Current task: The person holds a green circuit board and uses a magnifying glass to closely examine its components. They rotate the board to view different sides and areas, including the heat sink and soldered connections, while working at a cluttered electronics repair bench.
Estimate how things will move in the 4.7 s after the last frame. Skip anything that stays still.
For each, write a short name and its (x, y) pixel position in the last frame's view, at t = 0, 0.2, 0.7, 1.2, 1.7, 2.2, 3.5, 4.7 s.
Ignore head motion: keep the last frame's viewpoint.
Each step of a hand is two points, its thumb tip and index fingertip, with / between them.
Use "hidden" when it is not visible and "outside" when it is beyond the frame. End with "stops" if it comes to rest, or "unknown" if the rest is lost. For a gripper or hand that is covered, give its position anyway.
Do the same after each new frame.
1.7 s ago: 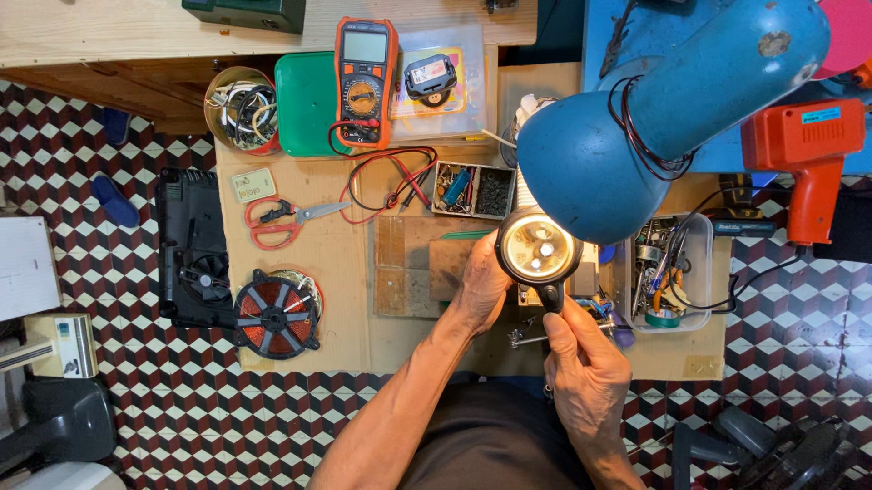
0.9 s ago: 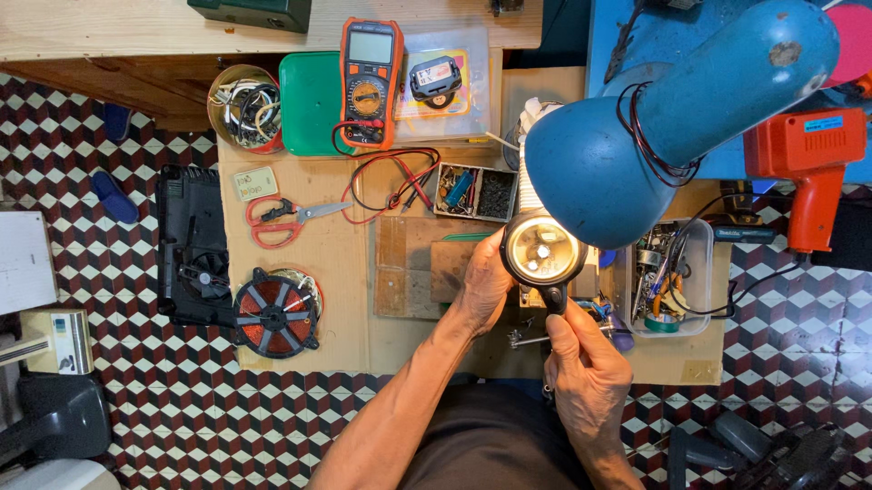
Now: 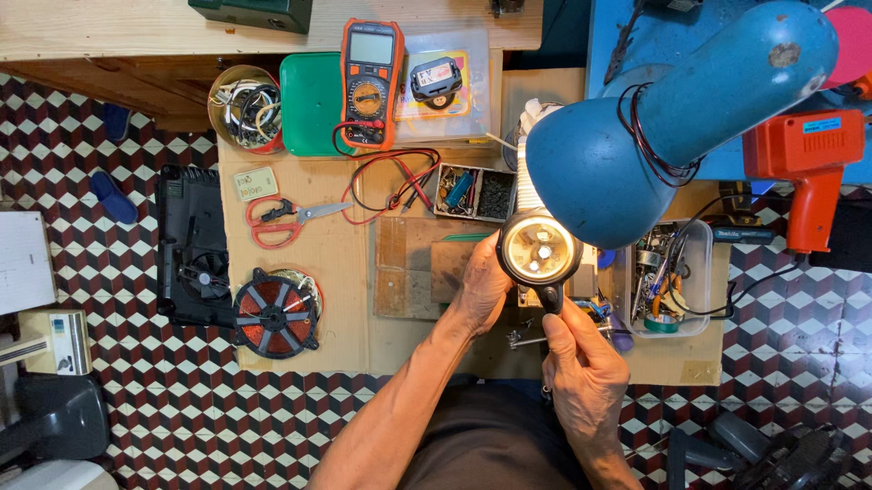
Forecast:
black-handled magnifying glass: (540, 250) (540, 250) (539, 251) (540, 249) (537, 254) (536, 256) (711, 376) (711, 376)
green circuit board with heat sink: (542, 249) (543, 249) (542, 249) (542, 248) (542, 250) (542, 250) (531, 273) (542, 254)
left hand: (521, 233)/(540, 227) (521, 234)/(540, 227) (521, 233)/(540, 227) (524, 235)/(540, 226) (524, 241)/(538, 231) (521, 237)/(539, 227) (525, 300)/(523, 273) (520, 277)/(514, 251)
right hand: (550, 325)/(554, 293) (550, 324)/(553, 292) (550, 324)/(554, 293) (551, 322)/(555, 291) (552, 324)/(556, 292) (550, 325)/(556, 293) (596, 305)/(576, 302) (611, 259)/(597, 260)

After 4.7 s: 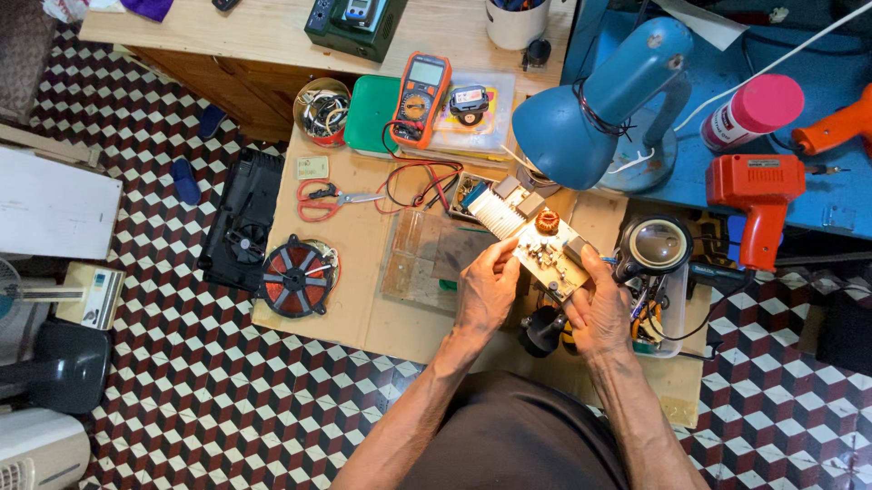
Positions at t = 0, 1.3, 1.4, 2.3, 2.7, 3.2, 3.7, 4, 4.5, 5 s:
black-handled magnifying glass: (655, 246) (655, 246) (655, 246) (655, 246) (655, 246) (655, 246) (655, 246) (655, 246) (580, 219) (592, 210)
green circuit board with heat sink: (535, 242) (533, 240) (533, 240) (532, 240) (526, 251) (534, 248) (526, 261) (525, 251) (518, 258) (529, 252)
left hand: (516, 257)/(514, 239) (513, 255)/(517, 242) (513, 255)/(518, 242) (497, 253)/(497, 246) (488, 230)/(506, 234) (473, 252)/(472, 231) (486, 253)/(496, 241) (499, 246)/(503, 238) (496, 247)/(502, 247) (507, 241)/(512, 244)
right hand: (590, 250)/(581, 256) (585, 250)/(570, 251) (584, 250)/(570, 251) (587, 254)/(575, 255) (588, 266)/(574, 268) (599, 266)/(582, 267) (578, 257)/(562, 259) (596, 260)/(552, 279) (543, 268)/(538, 276) (550, 267)/(545, 269)

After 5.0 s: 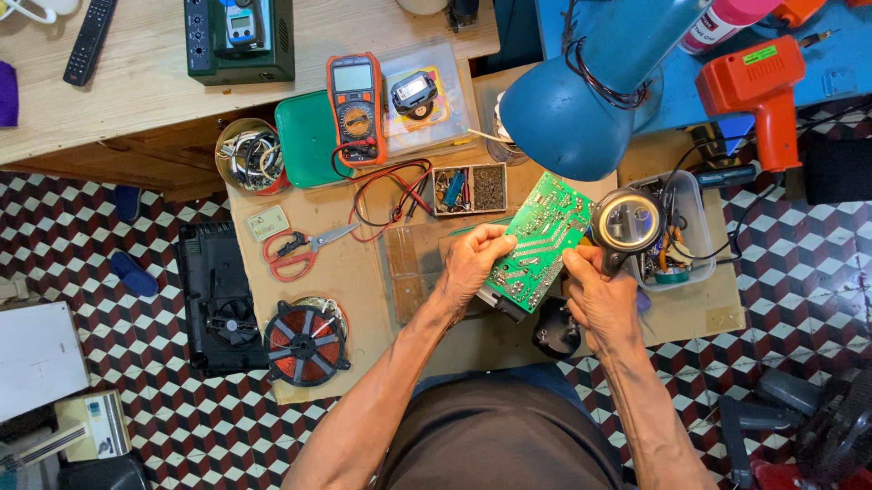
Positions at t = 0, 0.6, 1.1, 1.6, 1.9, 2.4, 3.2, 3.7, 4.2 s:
black-handled magnifying glass: (628, 223) (626, 202) (625, 195) (622, 194) (622, 192) (620, 191) stops
left hand: (511, 239)/(514, 236) (495, 227)/(511, 228) (503, 226)/(512, 229) (508, 229)/(510, 229) (509, 229)/(512, 230) (511, 230)/(511, 230) (514, 238)/(514, 228) stops

